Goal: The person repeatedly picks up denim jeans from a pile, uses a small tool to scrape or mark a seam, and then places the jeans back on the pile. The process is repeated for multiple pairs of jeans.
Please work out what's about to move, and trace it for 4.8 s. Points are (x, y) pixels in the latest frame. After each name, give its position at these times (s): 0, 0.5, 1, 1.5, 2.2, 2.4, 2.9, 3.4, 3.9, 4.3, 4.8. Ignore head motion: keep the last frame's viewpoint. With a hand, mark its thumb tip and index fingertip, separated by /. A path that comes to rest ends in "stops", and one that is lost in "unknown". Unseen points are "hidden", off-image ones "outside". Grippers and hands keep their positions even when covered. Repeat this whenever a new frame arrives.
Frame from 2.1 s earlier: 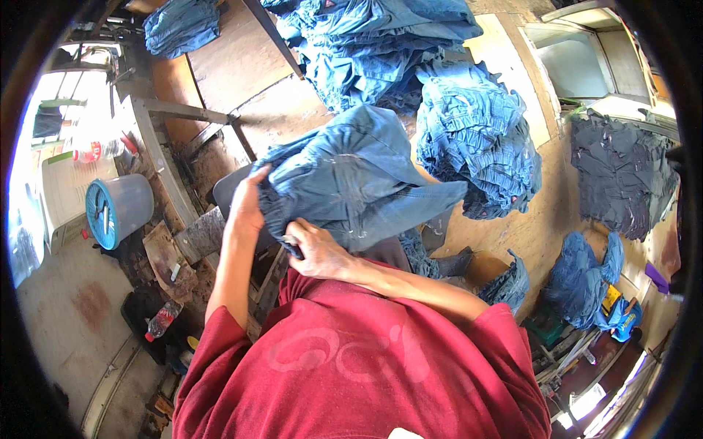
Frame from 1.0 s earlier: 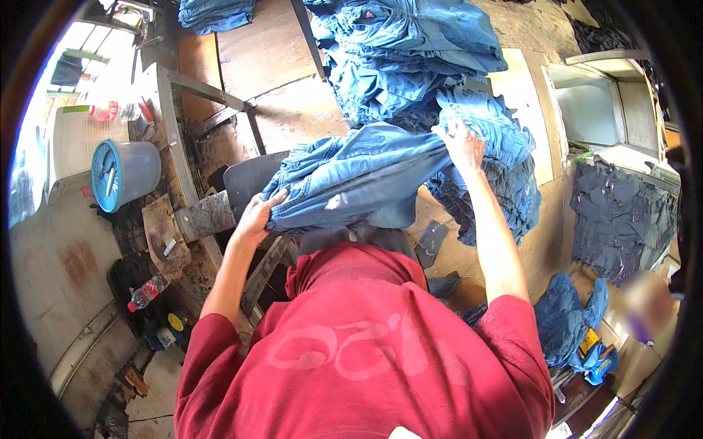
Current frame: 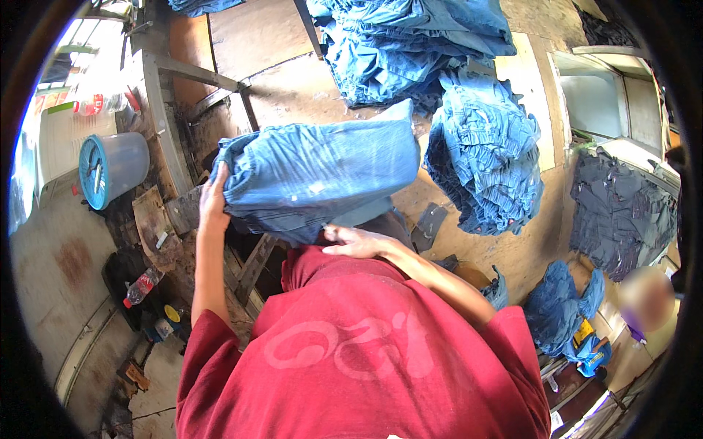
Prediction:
blue denim jeans with elastic waistband: (319, 173) (297, 172) (296, 167) (300, 167) (300, 169) (299, 169) (289, 169) (295, 172) (293, 171) stops
small white-handled scraping blade: hidden hidden hidden hidden hidden hidden (301, 156) (302, 176) (303, 159) (303, 167) (304, 157)
left hand: (220, 161)/(232, 160) (235, 172)/(223, 157) (199, 79)/(199, 62) (241, 184)/(243, 151) (320, 125)/(319, 108) (316, 136)/(314, 123) (308, 136)/(312, 130) (314, 134)/(311, 130) (312, 134)/(309, 131) (308, 135)/(314, 131) (310, 134)/(316, 127)
right hand: (323, 254)/(327, 241) (394, 173)/(403, 181) (411, 157)/(429, 163) (415, 157)/(431, 173) (438, 167)/(443, 178) (412, 175)/(424, 169) (302, 168)/(299, 153) (304, 192)/(300, 172) (305, 172)/(302, 158) (306, 181)/(301, 167) (304, 169)/(304, 156)

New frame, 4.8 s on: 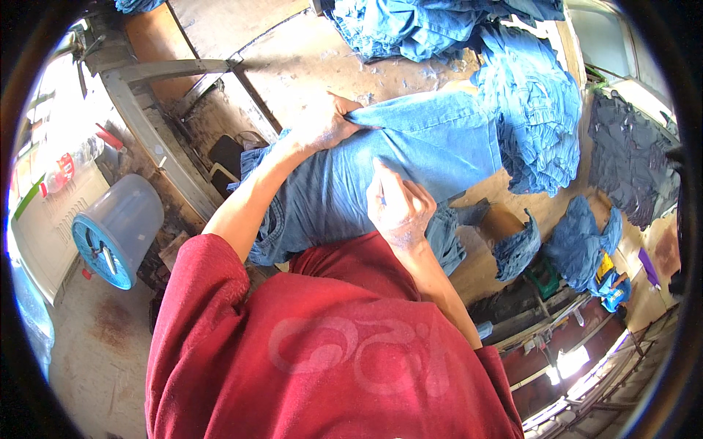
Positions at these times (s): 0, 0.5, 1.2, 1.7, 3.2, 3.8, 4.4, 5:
blue denim jeans with elastic waistband: (355, 173) (354, 172) (355, 169) (355, 173) (359, 173) (359, 175) (361, 186) (375, 213)
small white-handled scraping blade: (378, 164) (381, 186) (384, 190) (380, 174) (386, 180) (387, 172) (382, 189) (408, 189)
left hand: (371, 127)/(376, 117) (366, 123)/(369, 119) (364, 123)/(367, 118) (371, 128)/(371, 118) (371, 128)/(372, 116) (371, 127)/(374, 115) (372, 120)/(371, 111) (349, 193)/(344, 180)
right hand: (380, 178)/(379, 163) (385, 198)/(380, 185) (386, 200)/(383, 184) (385, 192)/(382, 176) (392, 191)/(387, 176) (393, 187)/(389, 174) (388, 202)/(382, 192) (391, 181)/(398, 169)

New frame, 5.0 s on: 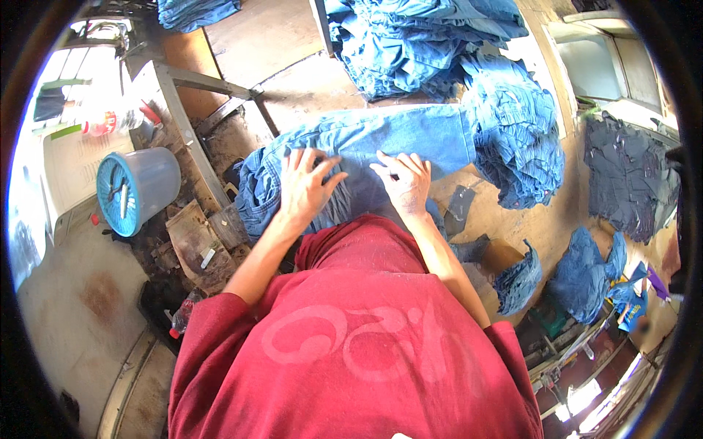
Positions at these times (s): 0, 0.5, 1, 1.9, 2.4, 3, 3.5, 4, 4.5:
blue denim jeans with elastic waistband: (354, 159) (351, 159) (355, 162) (355, 176) (355, 176) (372, 177) (366, 173) (366, 173) (374, 180)
small white-handled scraping blade: (392, 176) (404, 167) (381, 177) (390, 169) (486, 150) (402, 164) (406, 173) (414, 173) (414, 188)
left hand: (341, 175)/(336, 162) (342, 172)/(335, 169) (354, 179)/(351, 171) (378, 195)/(367, 161) (363, 180)/(354, 170) (372, 176)/(374, 177) (369, 180)/(372, 185) (385, 180)/(383, 177) (388, 185)/(388, 186)
right hand: (377, 169)/(382, 157) (399, 160)/(402, 161) (380, 178)/(379, 170) (374, 182)/(372, 179) (489, 159)/(486, 154) (391, 166)/(398, 177) (389, 166)/(396, 182) (399, 164)/(410, 183) (399, 186)/(400, 185)

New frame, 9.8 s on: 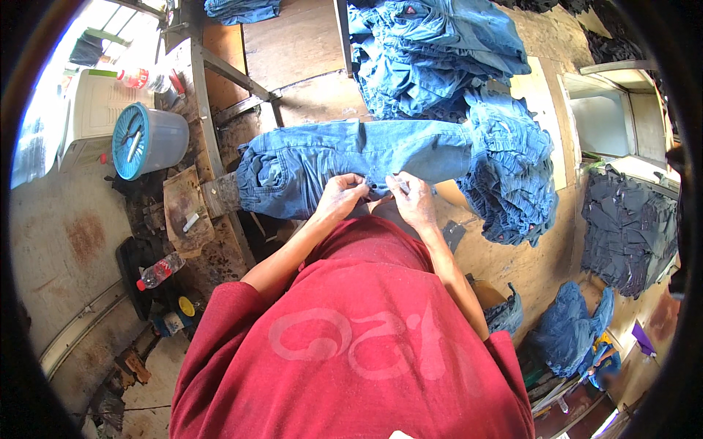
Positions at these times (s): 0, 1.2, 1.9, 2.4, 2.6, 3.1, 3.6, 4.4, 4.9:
small white-handled scraping blade: (401, 184) (405, 187) (368, 182) (362, 200) (361, 200) (406, 187) (375, 163) (397, 142) (371, 186)
left hand: (368, 185)/(370, 189) (366, 198)/(370, 188) (347, 213)/(362, 170) (343, 213)/(363, 170) (343, 212)/(364, 170) (355, 188)/(371, 152) (355, 192)/(368, 132) (365, 156)/(362, 151) (359, 141)/(354, 137)
right hand: (386, 178)/(394, 189) (408, 195)/(411, 186) (365, 202)/(368, 195) (369, 210)/(369, 196) (362, 215)/(362, 202) (409, 192)/(410, 188) (387, 160)/(392, 162) (397, 144)/(393, 141) (374, 185)/(370, 184)

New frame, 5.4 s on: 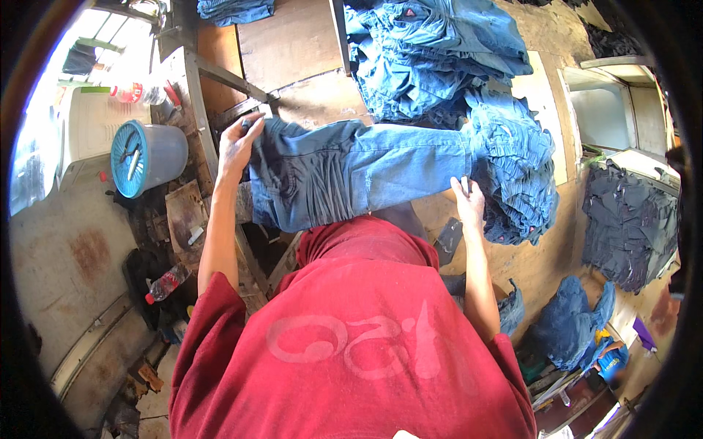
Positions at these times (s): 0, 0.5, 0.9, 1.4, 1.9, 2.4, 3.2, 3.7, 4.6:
blue denim jeans with elastic waistband: (354, 172) (373, 168) (378, 171) (390, 164) (432, 108) (398, 146) (384, 163) (367, 176) (346, 178)
small white-handled scraping blade: (465, 184) (459, 201) (455, 215) (448, 232) (447, 179) (381, 190) hidden hidden (456, 177)
left hand: (260, 126)/(261, 114) (317, 234)/(317, 217) (297, 173)/(296, 154) (360, 207)/(364, 202) (384, 84)/(403, 79) (300, 112)/(320, 103) (380, 212)/(382, 202) (326, 234)/(323, 208) (276, 188)/(261, 164)
right hand: (453, 181)/(457, 185) (501, 146)/(503, 148) (498, 143)/(498, 151) (438, 227)/(438, 243) (438, 180)/(450, 185) (388, 199)/(395, 197) (419, 178)/(426, 185) (465, 152)/(480, 165) (442, 171)/(458, 175)

